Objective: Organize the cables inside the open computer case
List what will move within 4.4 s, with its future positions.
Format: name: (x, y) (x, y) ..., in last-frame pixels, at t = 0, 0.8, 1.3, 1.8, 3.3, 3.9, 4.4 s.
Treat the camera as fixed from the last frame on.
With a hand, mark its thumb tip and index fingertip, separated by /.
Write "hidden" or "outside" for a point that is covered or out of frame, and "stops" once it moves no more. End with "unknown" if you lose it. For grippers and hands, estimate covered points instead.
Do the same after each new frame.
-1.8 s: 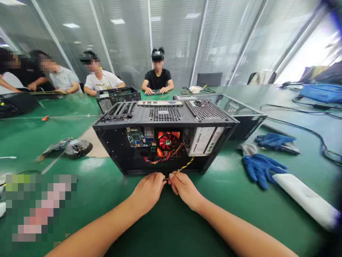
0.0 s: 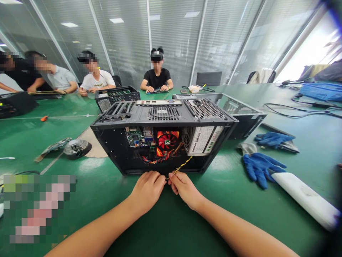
left hand: (163, 181)/(163, 182) (166, 188)/(163, 187) (164, 181)/(165, 181) stops

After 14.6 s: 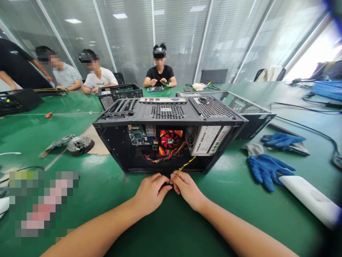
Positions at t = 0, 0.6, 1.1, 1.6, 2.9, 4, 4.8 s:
left hand: (169, 186)/(169, 185) (165, 181)/(168, 183) (164, 179)/(167, 182) (170, 187)/(168, 186) (168, 182)/(169, 182) stops

